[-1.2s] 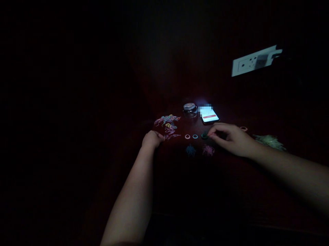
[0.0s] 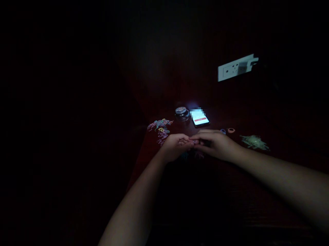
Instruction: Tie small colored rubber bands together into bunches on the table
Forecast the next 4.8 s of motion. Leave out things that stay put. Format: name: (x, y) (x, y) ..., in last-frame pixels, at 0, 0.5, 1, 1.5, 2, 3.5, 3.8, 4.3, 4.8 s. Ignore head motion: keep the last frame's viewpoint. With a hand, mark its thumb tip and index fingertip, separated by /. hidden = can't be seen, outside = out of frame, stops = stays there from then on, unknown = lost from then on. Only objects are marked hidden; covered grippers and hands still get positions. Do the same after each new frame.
small bunch of purple rubber bands: (191, 141) (193, 142) (193, 142) (194, 144) (194, 145) (193, 141) (191, 140) (192, 141) (198, 143)
purple rubber band: hidden hidden hidden hidden hidden (197, 140) (207, 137) (223, 144) hidden
right hand: (195, 146)/(189, 142) (197, 142)/(196, 144) (199, 140)/(199, 143) (197, 142)/(198, 145) (199, 144)/(195, 146) (203, 140)/(206, 143) (213, 134)/(214, 137) (226, 143)/(225, 146) (209, 145)/(206, 143)

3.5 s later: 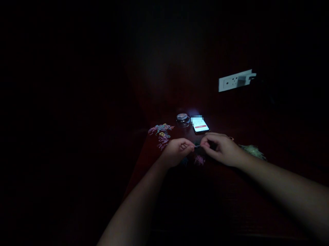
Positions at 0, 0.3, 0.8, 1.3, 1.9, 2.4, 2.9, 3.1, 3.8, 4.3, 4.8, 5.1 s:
small bunch of purple rubber bands: (193, 147) (191, 146) (192, 147) (198, 149) (199, 149) (197, 150) (195, 150) (195, 150) (201, 152) stops
purple rubber band: (197, 146) (207, 144) (222, 151) hidden hidden hidden hidden hidden hidden hidden hidden hidden
purple rubber band: hidden hidden hidden hidden (202, 149) (208, 145) (218, 147) hidden hidden hidden hidden hidden
left hand: (194, 147)/(195, 148) (192, 146)/(191, 146) (193, 148)/(193, 148) (197, 149)/(198, 149) (200, 151)/(201, 151) (196, 150)/(197, 151) (195, 151)/(195, 151) (195, 151)/(195, 151) (200, 152)/(201, 152) (206, 156)/(204, 158) stops
right hand: (203, 146)/(205, 149) (212, 141)/(214, 144) (224, 150)/(224, 153) (209, 151)/(205, 149) (206, 150)/(207, 153) (211, 145)/(213, 147) (221, 145)/(222, 148) (224, 149)/(224, 151) (207, 154)/(207, 152) (204, 155)/(200, 156) (206, 153)/(203, 156) (206, 153)/(204, 154)

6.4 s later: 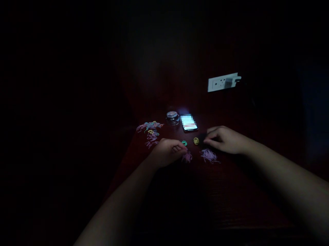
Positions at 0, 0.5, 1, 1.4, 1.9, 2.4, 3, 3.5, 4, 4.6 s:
left hand: (187, 152)/(186, 152) (190, 155)/(190, 152) (190, 155)/(190, 152) (188, 153)/(187, 153) (186, 148)/(185, 148) (188, 152)/(188, 150) (190, 155)/(185, 151) (184, 148)/(180, 150) (146, 144)/(147, 142) (150, 145)/(148, 146)
right hand: (204, 142)/(208, 147) (194, 152)/(190, 150) (194, 150)/(194, 152) (202, 141)/(204, 144) (207, 147)/(209, 149) (204, 145)/(206, 148) (192, 155)/(191, 155) (199, 146)/(199, 148) (209, 149)/(208, 150) (208, 141)/(210, 145)

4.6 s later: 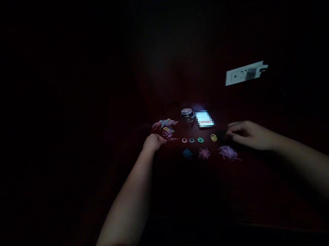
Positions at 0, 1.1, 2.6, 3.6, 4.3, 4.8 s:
small bunch of purple rubber bands: (166, 139) (166, 138) (166, 136) (210, 140) (206, 138) (208, 140)
purple rubber band: hidden hidden hidden hidden (210, 138) (216, 138)
left hand: (166, 142)/(164, 142) (166, 139)/(166, 139) (166, 137)/(166, 137) (208, 140)/(206, 141) (205, 139)/(207, 137) (206, 141)/(207, 140)
right hand: (227, 137)/(230, 142) (224, 136)/(228, 141) (219, 136)/(222, 141) (211, 143)/(210, 141) (215, 139)/(213, 141) (218, 136)/(217, 140)

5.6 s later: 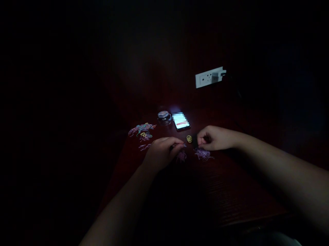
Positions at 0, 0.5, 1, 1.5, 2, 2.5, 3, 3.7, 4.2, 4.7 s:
purple rubber band: hidden hidden hidden hidden (187, 144) (196, 143) (200, 145) hidden hidden hidden
left hand: (183, 146)/(183, 144) (183, 146)/(183, 144) (184, 146)/(184, 143) (184, 147)/(183, 144) (182, 147)/(184, 144) (182, 146)/(183, 146) (182, 147)/(183, 146) (182, 148)/(184, 146) (184, 149)/(185, 144) (186, 152)/(184, 145)
right hand: (200, 148)/(202, 149) (194, 141)/(197, 144) (189, 148)/(187, 144) (186, 147)/(188, 148) (190, 145)/(192, 146) (201, 145)/(203, 145) (204, 146)/(206, 147) (203, 144)/(207, 144) (201, 146)/(205, 146) (189, 151)/(190, 148)

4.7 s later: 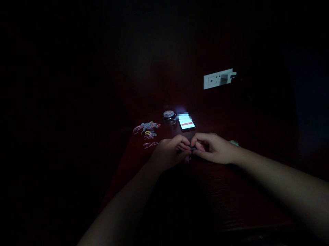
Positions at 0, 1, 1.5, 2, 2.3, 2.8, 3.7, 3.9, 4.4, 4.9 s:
purple rubber band: (193, 149) (195, 148) (205, 148) hidden hidden hidden hidden hidden hidden hidden
left hand: (191, 153)/(190, 147) (188, 152)/(189, 148) (153, 139)/(152, 139) (149, 147)/(147, 142) (146, 145)/(146, 147) (147, 140)/(151, 139) (152, 144)/(153, 144) (154, 144)/(153, 144) (154, 143)/(150, 143) (151, 140)/(151, 140)
right hand: (194, 153)/(195, 150) (198, 147)/(200, 148) (209, 149)/(210, 149) (207, 144)/(211, 145) (205, 138)/(212, 141) (209, 129)/(216, 137) (205, 133)/(213, 139) (205, 133)/(212, 140) (203, 134)/(211, 140) (202, 135)/(210, 141)

